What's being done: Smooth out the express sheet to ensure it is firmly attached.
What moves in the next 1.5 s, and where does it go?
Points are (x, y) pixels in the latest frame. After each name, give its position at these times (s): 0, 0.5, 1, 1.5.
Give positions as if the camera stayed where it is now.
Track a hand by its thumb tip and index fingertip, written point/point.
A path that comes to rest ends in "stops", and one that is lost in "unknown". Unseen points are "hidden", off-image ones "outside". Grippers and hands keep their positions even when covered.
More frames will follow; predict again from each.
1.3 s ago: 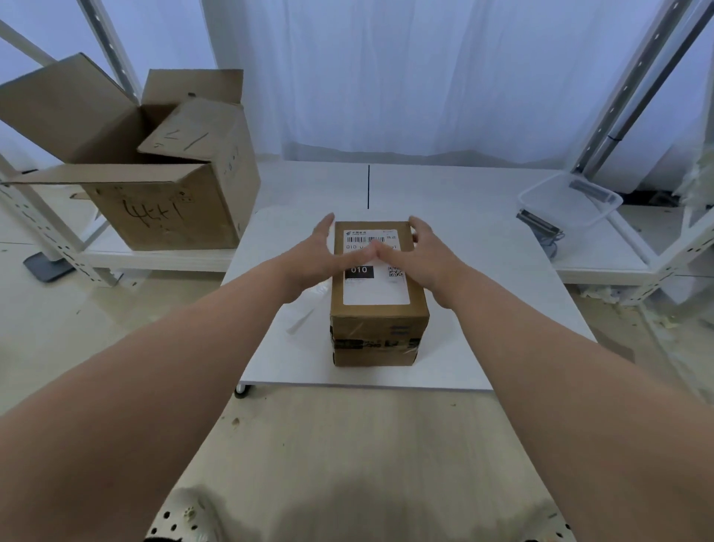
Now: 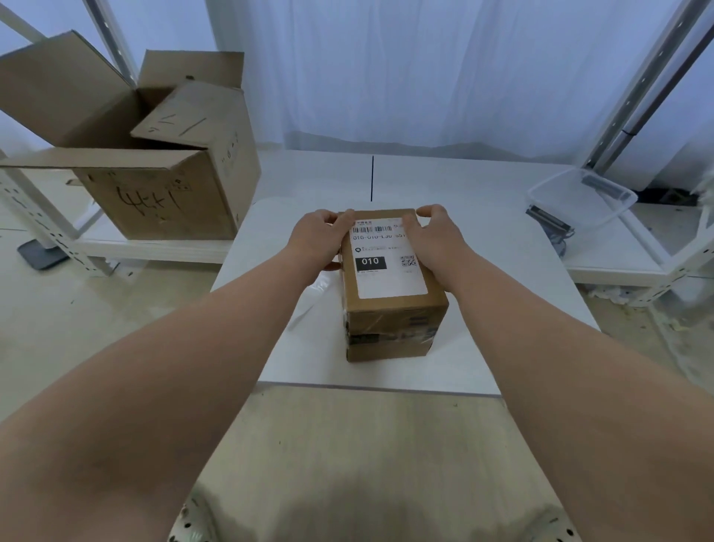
small cardboard parcel with white shipping label: (390, 284) (394, 283) (395, 287) (395, 266)
left hand: (351, 206)/(351, 223) (375, 251)/(353, 269) (373, 288)/(367, 269) (362, 240)/(364, 227)
right hand: (404, 212)/(415, 210) (416, 260)/(447, 253) (417, 289)/(415, 266) (458, 239)/(448, 242)

